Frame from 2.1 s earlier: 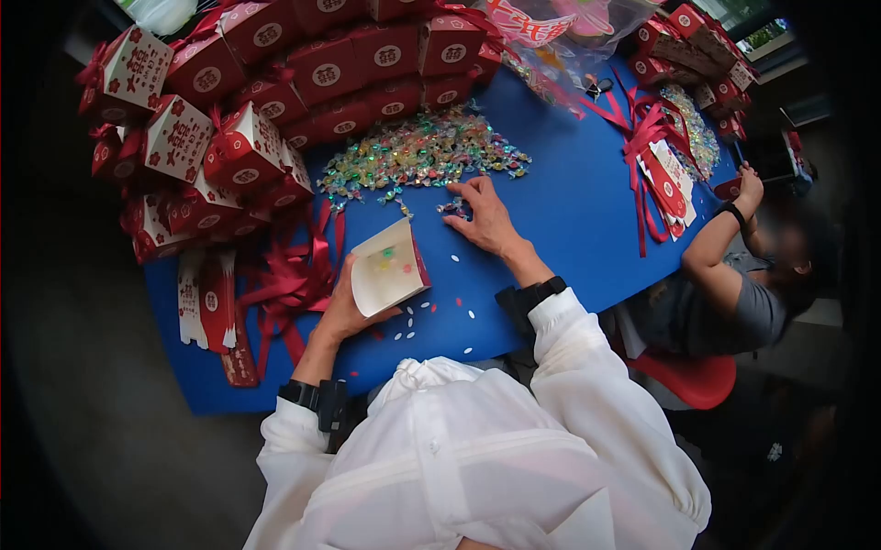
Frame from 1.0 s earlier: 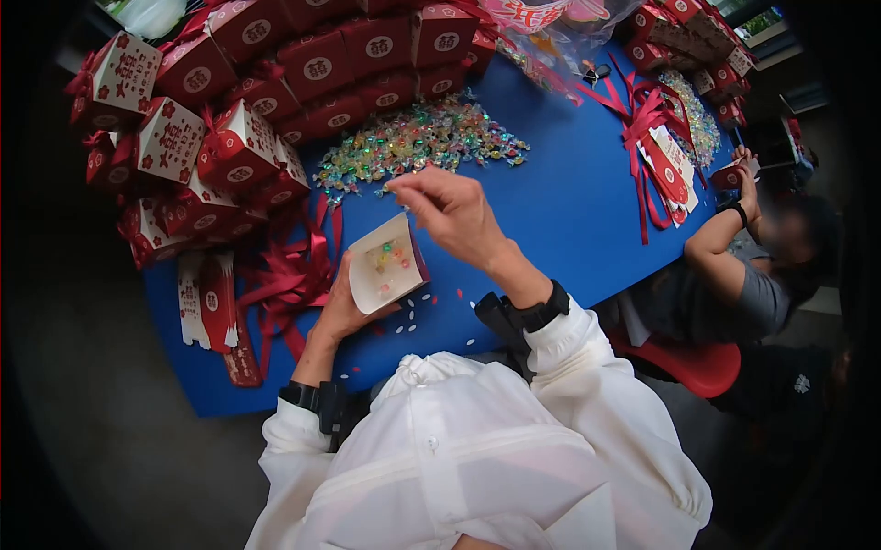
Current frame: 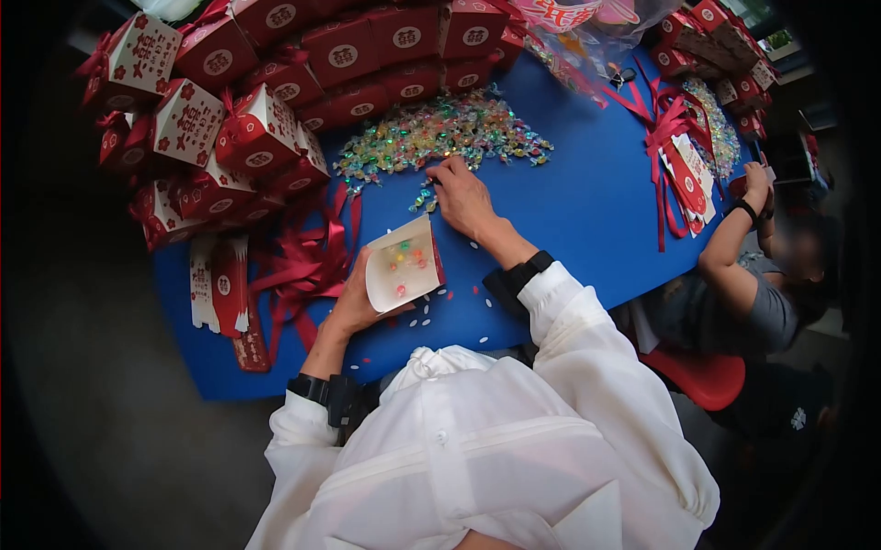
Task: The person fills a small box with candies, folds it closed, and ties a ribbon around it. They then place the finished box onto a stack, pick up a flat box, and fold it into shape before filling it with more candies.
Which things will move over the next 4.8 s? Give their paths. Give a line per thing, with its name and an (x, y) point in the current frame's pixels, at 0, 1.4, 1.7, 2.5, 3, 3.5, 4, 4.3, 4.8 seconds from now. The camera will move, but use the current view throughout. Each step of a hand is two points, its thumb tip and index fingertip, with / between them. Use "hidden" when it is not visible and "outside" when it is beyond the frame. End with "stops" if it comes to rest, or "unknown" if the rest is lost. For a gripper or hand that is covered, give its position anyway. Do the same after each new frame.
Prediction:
red and white gift box: (403, 264) (409, 255) (409, 255) (400, 261) (408, 254) (408, 255) (405, 241) stops
small bunch of wrapped candies: hidden (466, 158) (465, 165) (407, 257) hidden hidden hidden hidden hidden
left hand: (416, 306)/(392, 245) (420, 302)/(396, 237) (418, 301)/(394, 237) (422, 300)/(402, 237) (417, 299)/(394, 237) (417, 297)/(393, 238) (411, 289)/(388, 227) stops
right hand: (442, 186)/(432, 173) (452, 165)/(458, 153) (457, 170)/(469, 155) (415, 254)/(404, 240) (479, 167)/(469, 144) (446, 187)/(449, 173) (438, 184)/(439, 152) (432, 186)/(432, 170) (431, 170)/(439, 164)

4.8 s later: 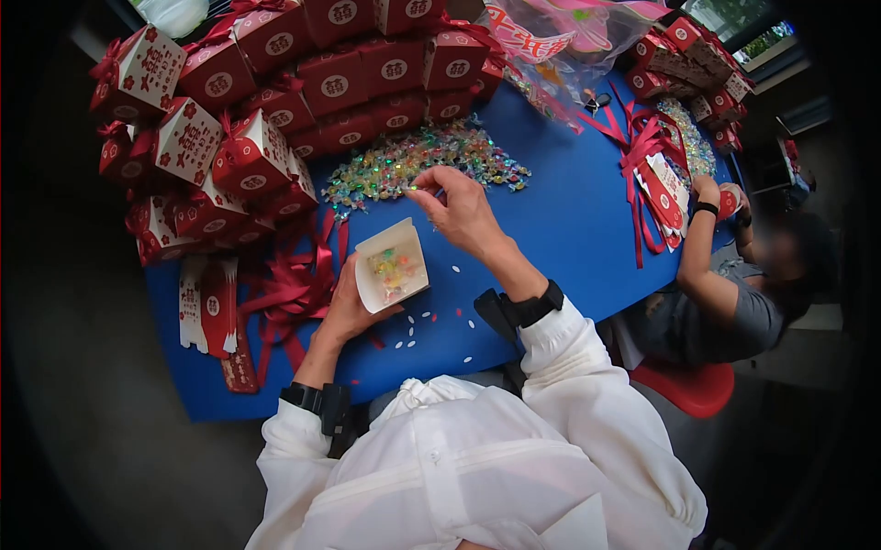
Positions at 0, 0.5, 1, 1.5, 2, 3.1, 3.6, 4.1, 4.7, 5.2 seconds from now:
small bunch of wrapped candies: hidden hidden hidden (466, 194) (465, 198) (479, 194) (412, 213) (388, 254) hidden hidden
right hand: (416, 196)/(424, 190) (430, 191)/(423, 182) (456, 166)/(465, 148) (459, 206)/(472, 173) (463, 208)/(466, 188) (483, 194)/(483, 191) (417, 216)/(419, 210) (398, 256)/(397, 245) (392, 256)/(390, 242) (456, 218)/(464, 188)

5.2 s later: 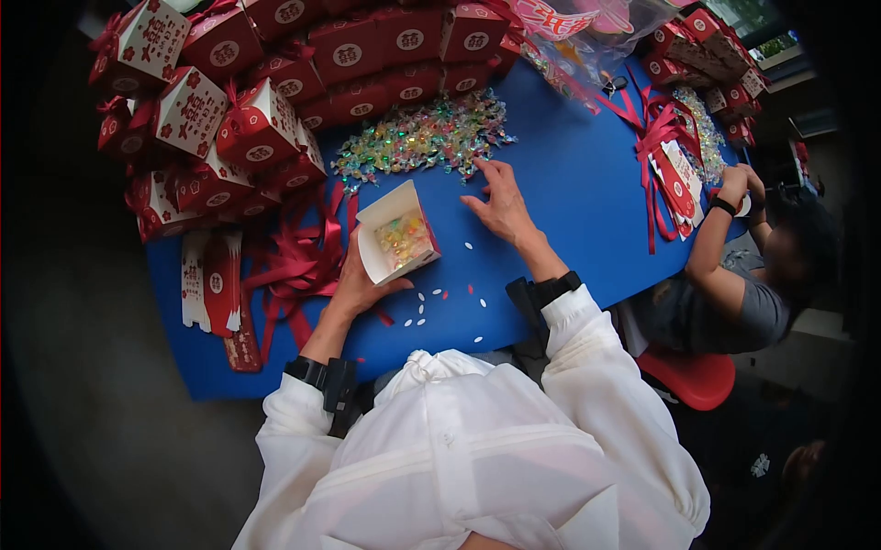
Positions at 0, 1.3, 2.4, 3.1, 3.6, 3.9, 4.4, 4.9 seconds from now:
red and white gift box: (398, 234) (413, 257) (411, 242) (404, 243) (413, 240) stops
red satin ribbon: hidden hidden hidden hidden hidden (337, 237) (406, 295) (580, 246)
left hand: (411, 287)/(377, 223) (412, 281)/(389, 230) (414, 264)/(400, 213) (427, 275)/(406, 211) (368, 256)/(348, 238) (338, 247)/(335, 244) (374, 300)/(377, 292) (421, 266)/(403, 201)
right hand: (470, 194)/(479, 163) (440, 307)/(429, 192) (420, 257)/(407, 204) (428, 239)/(414, 195) (437, 241)/(443, 203) (453, 227)/(462, 189) (479, 222)/(440, 244) (666, 164)/(655, 165)

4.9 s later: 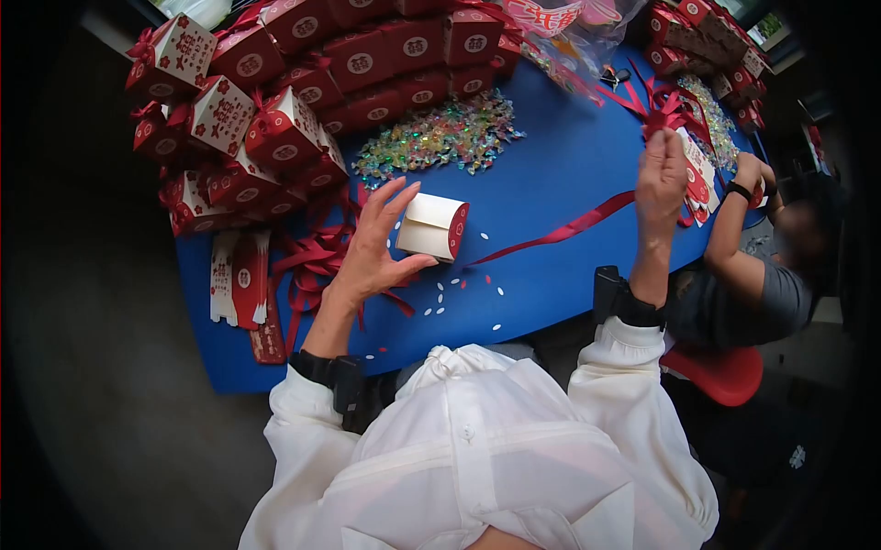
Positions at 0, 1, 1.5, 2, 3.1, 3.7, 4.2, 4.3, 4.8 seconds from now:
red and white gift box: (432, 227) (434, 240) (430, 240) (432, 240) (434, 242) (429, 243) (417, 241) stops
red satin ribbon: (585, 221) (519, 276) (520, 277) (518, 282) (519, 284) (473, 268) (436, 236) (433, 235) (517, 242)
left hand: (433, 246)/(414, 184) (426, 238)/(426, 226) (428, 240)/(434, 223) (429, 241)/(433, 229) (429, 242)/(428, 235) (421, 238)/(417, 234) (381, 220)/(390, 221) (384, 223)/(392, 222) (413, 258)/(394, 221)
right hand: (658, 132)/(648, 136) (445, 230)/(444, 233) (443, 238)/(450, 240) (436, 239)/(450, 239) (438, 238)/(439, 212) (439, 243)/(437, 214) (439, 229)/(438, 205) (426, 227)/(423, 208) (421, 222)/(414, 226)

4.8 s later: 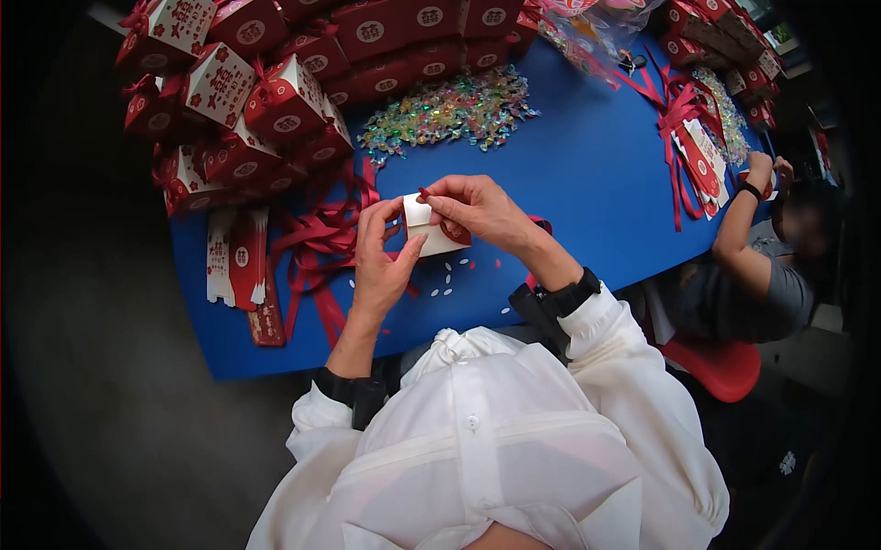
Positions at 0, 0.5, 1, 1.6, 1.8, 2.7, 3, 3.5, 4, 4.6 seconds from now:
red and white gift box: (434, 225) (419, 229) (421, 227) (420, 230) (417, 229) (416, 227) (419, 230) (419, 228) (427, 228) (426, 231)
red satin ribbon: (534, 224) (527, 221) (520, 220) (521, 222) (521, 221) (520, 220) (520, 220) (521, 222) (530, 220) (458, 238)
left hand: (423, 237)/(404, 198) (397, 233)/(399, 210) (402, 239)/(398, 207) (397, 242)/(395, 208) (393, 236)/(396, 222) (391, 226)/(386, 216) (398, 227)/(395, 209) (402, 230)/(400, 200) (403, 235)/(399, 198) (397, 235)/(398, 220)
right hand: (434, 199)/(425, 203) (413, 222)/(418, 225) (411, 225)/(414, 227) (408, 226)/(410, 222) (407, 226)/(410, 222) (407, 224)/(411, 226) (401, 223)/(407, 227) (402, 224)/(408, 226) (402, 224)/(400, 191) (404, 230)/(397, 200)

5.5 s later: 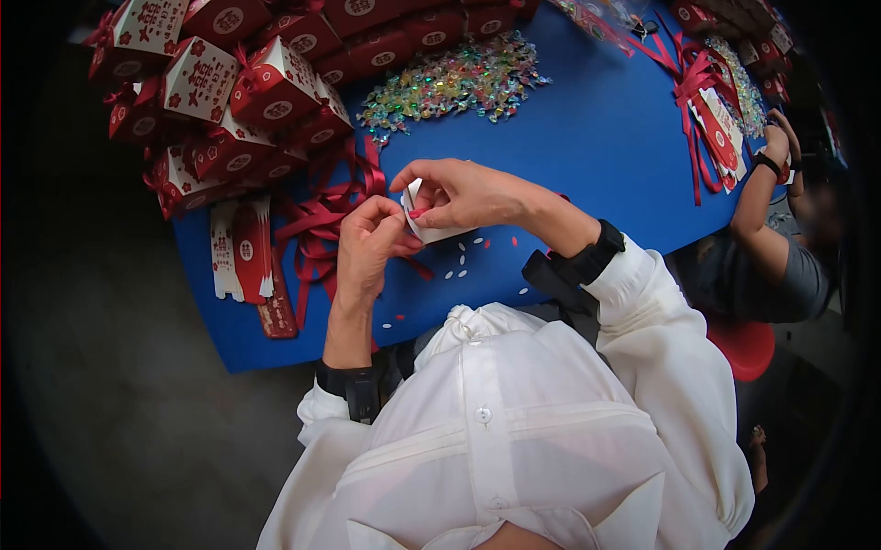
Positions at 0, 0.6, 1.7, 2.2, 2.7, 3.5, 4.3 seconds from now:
red and white gift box: (435, 216) (434, 211) (443, 207) (449, 211) stops
red satin ribbon: (417, 214) (406, 215) (433, 210) (461, 191) (468, 179) (431, 189) (443, 183)
left hand: (405, 211)/(406, 213) (336, 216)/(341, 217) (429, 207)/(437, 213) (426, 200)/(447, 187) (467, 216)/(466, 198) (453, 213)/(451, 205) (455, 221)/(454, 205)
right hand: (419, 228)/(399, 193) (440, 234)/(424, 187) (442, 233)/(432, 183) (478, 208)/(471, 142) (458, 150)/(444, 171) (450, 202)/(440, 173) (451, 176)/(443, 182)

